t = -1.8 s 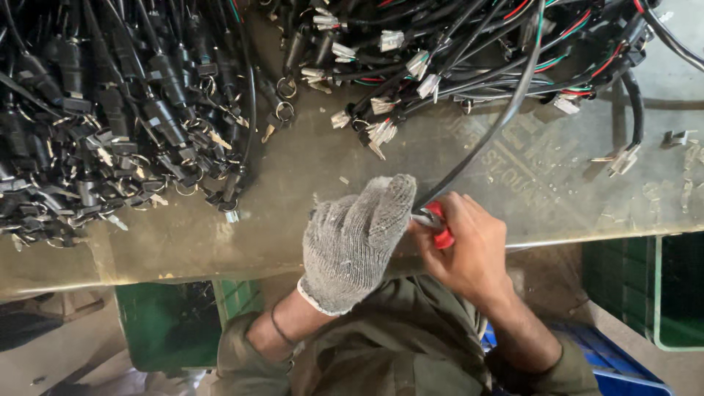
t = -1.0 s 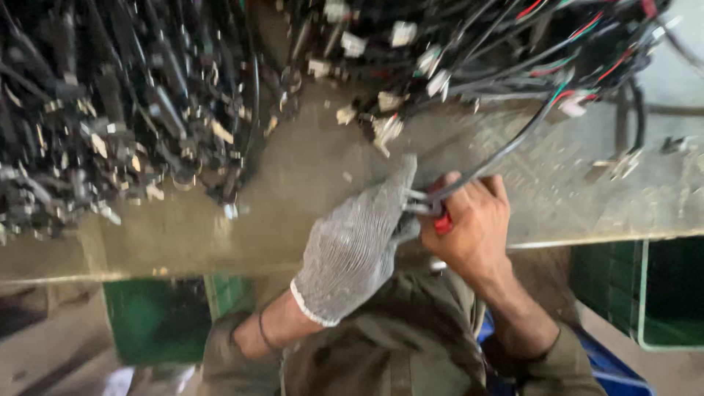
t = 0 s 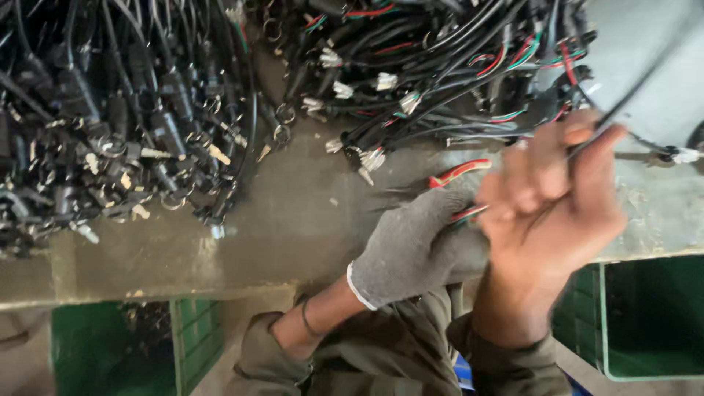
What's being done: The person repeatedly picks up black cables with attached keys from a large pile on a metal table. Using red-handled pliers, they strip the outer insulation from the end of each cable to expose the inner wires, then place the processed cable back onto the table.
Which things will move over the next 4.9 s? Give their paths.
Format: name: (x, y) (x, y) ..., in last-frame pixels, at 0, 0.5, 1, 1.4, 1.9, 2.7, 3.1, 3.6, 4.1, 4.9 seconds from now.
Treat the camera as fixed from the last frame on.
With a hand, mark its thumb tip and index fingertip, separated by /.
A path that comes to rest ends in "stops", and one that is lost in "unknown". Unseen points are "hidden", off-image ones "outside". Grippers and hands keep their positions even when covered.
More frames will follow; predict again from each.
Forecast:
red-handled pliers: (445, 179) (445, 179) (445, 179) (445, 179) (445, 179) (445, 179) (445, 179) (445, 179) (436, 190) (425, 227)
black key-switch cable: (577, 148) (376, 281) (340, 187) (514, 330) (355, 165) (339, 186) (354, 189) (326, 228) (361, 146) (453, 195)
left hand: (456, 240)/(470, 188) (411, 231)/(418, 239) (376, 209)/(397, 192) (477, 348)/(483, 324) (371, 218)/(381, 200) (402, 234)/(398, 207) (405, 250)/(410, 213) (394, 276)/(402, 260) (369, 219)/(377, 202) (383, 226)/(393, 185)
right hand: (631, 135)/(574, 151) (425, 297)/(418, 275) (397, 238)/(421, 210) (592, 309)/(652, 242) (392, 237)/(383, 207) (415, 241)/(416, 211) (413, 246)/(397, 233) (407, 278)/(374, 248) (406, 233)/(432, 180) (411, 225)/(421, 207)

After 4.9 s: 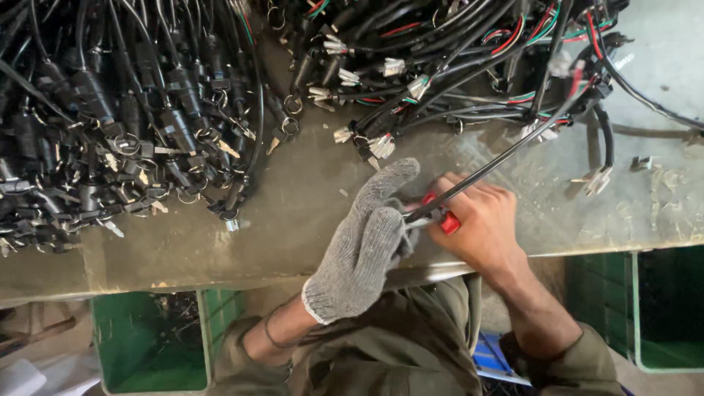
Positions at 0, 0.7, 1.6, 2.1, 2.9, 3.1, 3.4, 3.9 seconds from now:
red-handled pliers: (440, 215) (438, 222) (436, 223) (442, 220) (437, 213) (452, 181) stops
black key-switch cable: (468, 181) (455, 163) (457, 164) (470, 182) (450, 174) (241, 169) hidden hidden
black key-switch cable: hidden hidden hidden hidden hidden hidden (469, 78) (591, 84)
left hand: (393, 216)/(404, 173) (416, 241)/(399, 186) (415, 246)/(404, 188) (428, 257)/(415, 196) (396, 250)/(378, 186) (244, 210)/(174, 161) (333, 205)/(290, 159) (482, 175)/(474, 109)
right hand: (426, 213)/(436, 193) (430, 227)/(445, 205) (425, 224)/(440, 211) (426, 220)/(435, 202) (425, 217)/(440, 190) (446, 176)/(468, 133) (499, 78)/(504, 79) outside

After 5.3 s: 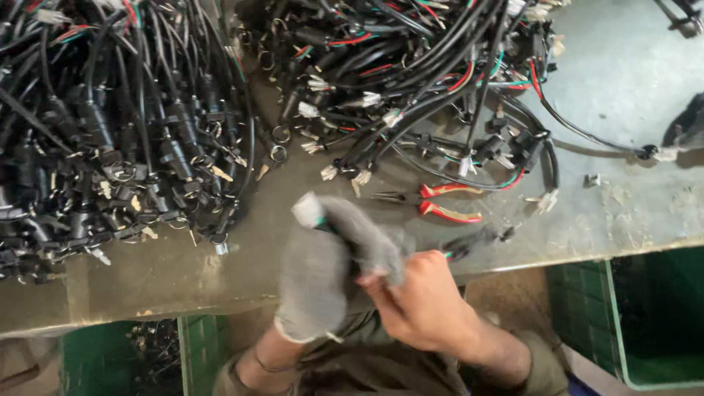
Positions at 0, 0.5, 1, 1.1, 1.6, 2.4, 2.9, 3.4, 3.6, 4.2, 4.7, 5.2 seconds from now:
red-handled pliers: (429, 200) (429, 200) (429, 200) (429, 200) (429, 200) (429, 200) (429, 200) (429, 200) (429, 200) (425, 197) (436, 228) (418, 224)
black key-switch cable: (380, 264) (479, 326) (403, 190) (364, 170) (328, 210) (332, 202) (341, 191) (339, 250) (318, 284) (369, 149) (433, 171) (442, 173)
left hand: (359, 240)/(370, 238) (485, 354)/(490, 320) (384, 228)/(404, 220) (377, 224)/(392, 209) (389, 231)/(390, 216) (398, 239)/(375, 193) (389, 232)/(389, 212) (408, 285)/(422, 254) (415, 278)/(420, 256) (365, 224)/(373, 209) (386, 232)/(405, 214) (390, 265)/(389, 198)
right hand: (386, 288)/(397, 290) (564, 264)/(541, 258) (441, 197)/(485, 128) (399, 245)/(418, 193) (420, 243)/(423, 215) (406, 246)/(408, 216) (405, 239)/(396, 242) (415, 270)/(386, 250) (418, 270)/(384, 235) (413, 220)/(437, 183) (430, 236)/(424, 220) (406, 229)/(410, 213)

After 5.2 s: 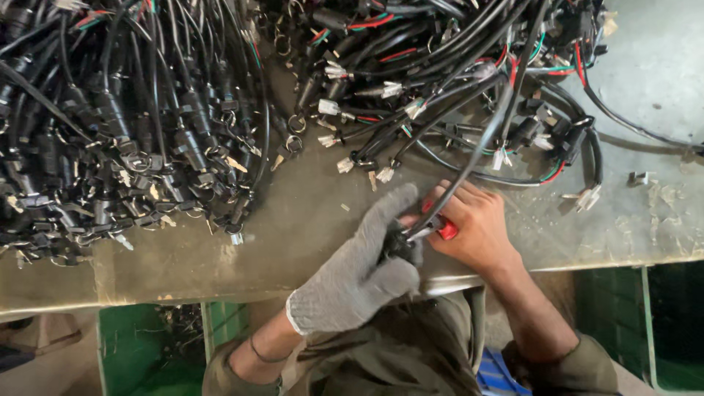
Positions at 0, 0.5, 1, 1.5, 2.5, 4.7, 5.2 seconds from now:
red-handled pliers: (439, 223) (434, 237) (425, 235) (415, 215) (439, 201) stops
black key-switch cable: (468, 168) (458, 171) (450, 180) (436, 162) (106, 108) stops
black key-switch cable: hidden hidden hidden hidden hidden (573, 112) (491, 192)
left hand: (408, 263)/(409, 192) (407, 253)/(393, 204) (404, 257)/(390, 197) (380, 233)/(367, 202) (496, 247)/(490, 204) (455, 247)/(440, 197) (430, 273)/(432, 260)
right hand: (426, 223)/(430, 206) (432, 239)/(443, 226) (417, 243)/(433, 229) (403, 227)/(425, 198) (697, 118)/(642, 124) outside (514, 177)/(481, 188)

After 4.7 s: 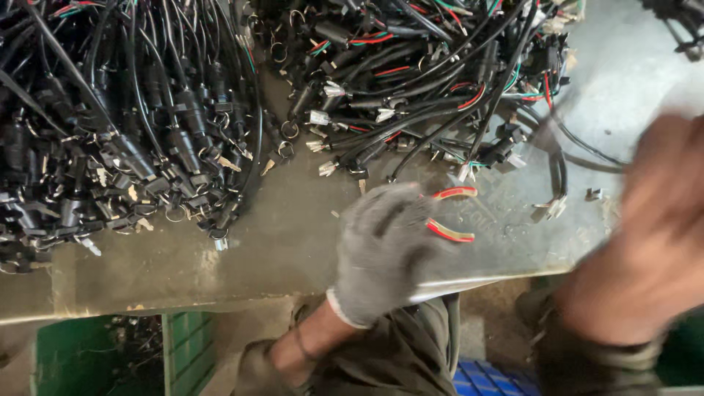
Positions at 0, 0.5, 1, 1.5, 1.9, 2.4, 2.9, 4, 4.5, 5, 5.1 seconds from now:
red-handled pliers: (440, 211) (440, 211) (440, 211) (440, 211) (440, 211) (440, 211) (440, 211) (440, 211) (440, 211) (490, 215) (443, 234)
black key-switch cable: (550, 134) (473, 204) (357, 251) (473, 303) (503, 235) (334, 221) (321, 234) (312, 288) (337, 147) (433, 183) (441, 178)
left hand: (441, 254)/(430, 206) (415, 279)/(416, 267) (375, 239)/(385, 208) (491, 326)/(479, 265) (435, 277)/(445, 273) (378, 225)/(381, 209) (406, 249)/(396, 215) (385, 282)/(394, 260) (365, 226)/(373, 203) (391, 246)/(405, 229) (393, 251)/(406, 225)
right hand: outside (495, 190)/(467, 198) (390, 282)/(385, 270) (604, 292)/(579, 241) (663, 157)/(653, 98) (413, 233)/(418, 209) (416, 245)/(406, 216) (390, 273)/(378, 282) (389, 251)/(403, 213) (459, 218)/(443, 216) (431, 235)/(425, 218)

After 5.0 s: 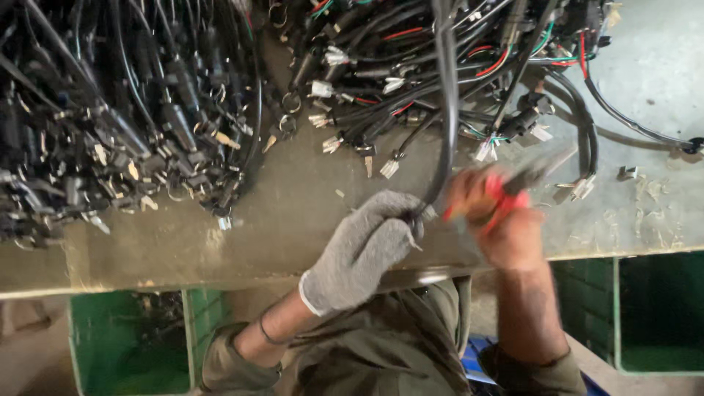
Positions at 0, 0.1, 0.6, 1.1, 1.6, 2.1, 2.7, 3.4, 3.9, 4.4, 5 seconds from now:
red-handled pliers: (508, 196) (453, 215) (445, 218) (438, 225) (426, 223) (424, 217) (449, 184) stops
black key-switch cable: (445, 160) (454, 153) (460, 171) (470, 174) (475, 172) (472, 164) (180, 78) (234, 116) stops
black key-switch cable: hidden hidden hidden hidden hidden hidden hidden (621, 38) (460, 229) (384, 204) (491, 245)
left hand: (398, 227)/(414, 209) (400, 233)/(415, 205) (416, 265)/(409, 186) (406, 235)/(396, 189) (405, 233)/(397, 175) (399, 240)/(391, 179) (293, 164)/(228, 101) (442, 196)/(427, 137) (398, 182)/(408, 188) (389, 222)/(395, 191) (465, 278)/(455, 239)
right hand: (473, 197)/(456, 195) (443, 215)/(437, 197) (421, 219)/(429, 197) (428, 230)/(437, 212) (417, 233)/(423, 210) (411, 231)/(422, 210) (459, 85)/(458, 67) (640, 20)/(598, 14) (460, 261)/(420, 267) (406, 236)/(414, 235) outside/(671, 302)

